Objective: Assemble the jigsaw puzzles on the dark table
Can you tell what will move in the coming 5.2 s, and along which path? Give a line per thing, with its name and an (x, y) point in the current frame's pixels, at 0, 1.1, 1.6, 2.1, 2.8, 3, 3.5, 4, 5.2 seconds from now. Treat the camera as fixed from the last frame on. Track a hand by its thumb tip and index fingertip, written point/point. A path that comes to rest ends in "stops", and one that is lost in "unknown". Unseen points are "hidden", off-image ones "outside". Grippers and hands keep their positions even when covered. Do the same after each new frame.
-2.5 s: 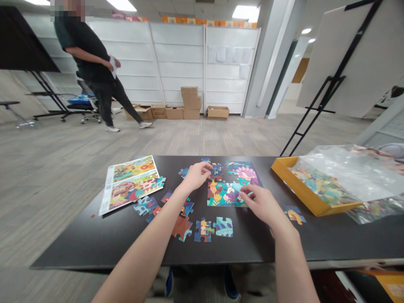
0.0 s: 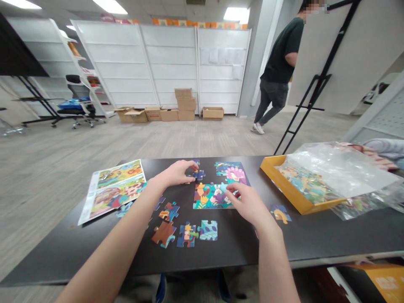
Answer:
left hand: (194, 179)/(198, 171) (192, 182)/(195, 181) stops
right hand: (228, 192)/(225, 193) (226, 196)/(224, 197) (225, 197)/(223, 198) (224, 197)/(223, 198) stops

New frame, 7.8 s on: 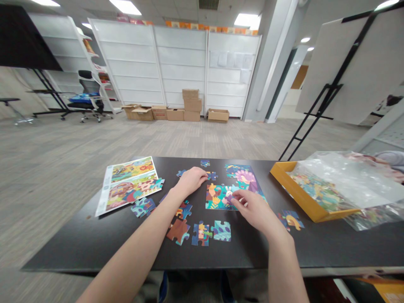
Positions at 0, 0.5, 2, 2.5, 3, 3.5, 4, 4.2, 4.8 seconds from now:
left hand: (207, 178)/(207, 179) (206, 180)/(210, 179) (206, 181)/(209, 178) (208, 181)/(209, 180) (208, 182)/(210, 181) (208, 183)/(211, 182) (207, 178)/(211, 179) (207, 175)/(211, 175) (178, 215)/(185, 205)

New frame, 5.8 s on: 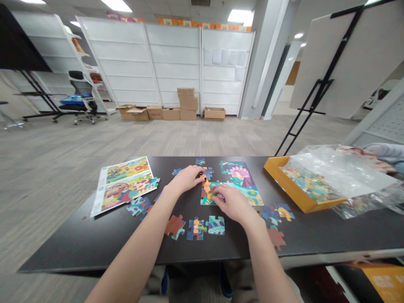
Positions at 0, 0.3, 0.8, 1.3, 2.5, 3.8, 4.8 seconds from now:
blue and orange puzzle piece: (203, 177) (204, 177) (206, 178) (207, 180) (208, 183) stops
left hand: (204, 179)/(204, 174) (204, 179)/(206, 176) (203, 178)/(208, 177) (206, 180)/(211, 180) (205, 185)/(210, 187) (203, 175)/(204, 173) (202, 175)/(206, 177)
right hand: (214, 197)/(212, 197) (214, 198)/(212, 198) (215, 198)/(212, 198) (219, 194)/(220, 182) (220, 199)/(220, 188) (215, 198)/(214, 194) (217, 198)/(215, 194)

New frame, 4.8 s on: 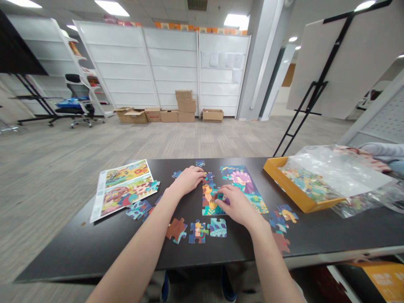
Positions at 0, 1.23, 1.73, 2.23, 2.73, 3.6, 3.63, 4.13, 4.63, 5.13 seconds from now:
blue puzzle piece with pink and yellow figure: (198, 232) (198, 232) (198, 232) (200, 232) (194, 205) (218, 182) stops
left hand: (202, 177)/(206, 179) (198, 181)/(204, 184) (194, 188)/(197, 186) (192, 246)/(194, 226) (192, 215)/(193, 204) (215, 188)/(215, 181) (215, 188)/(215, 181) (211, 185)/(217, 181) stops
right hand: (218, 200)/(215, 196) (218, 200)/(215, 196) (219, 197)/(218, 193) (223, 195)/(221, 194) (234, 192)/(233, 190) (236, 193)/(235, 189) (236, 193)/(234, 189) (235, 194)/(232, 191) stops

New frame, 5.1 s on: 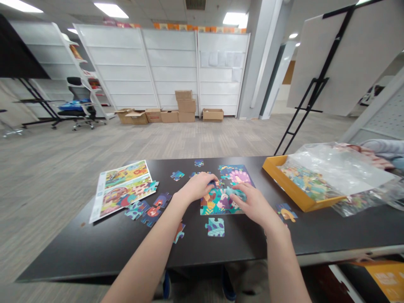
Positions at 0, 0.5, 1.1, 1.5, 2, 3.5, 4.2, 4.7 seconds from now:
blue puzzle piece with pink and yellow figure: (217, 183) (217, 183) (217, 183) (216, 181) (218, 177) stops
left hand: (212, 185)/(217, 183) (213, 185)/(216, 186) (212, 185)/(216, 186) (211, 183)/(217, 185) (211, 177)/(217, 180) stops

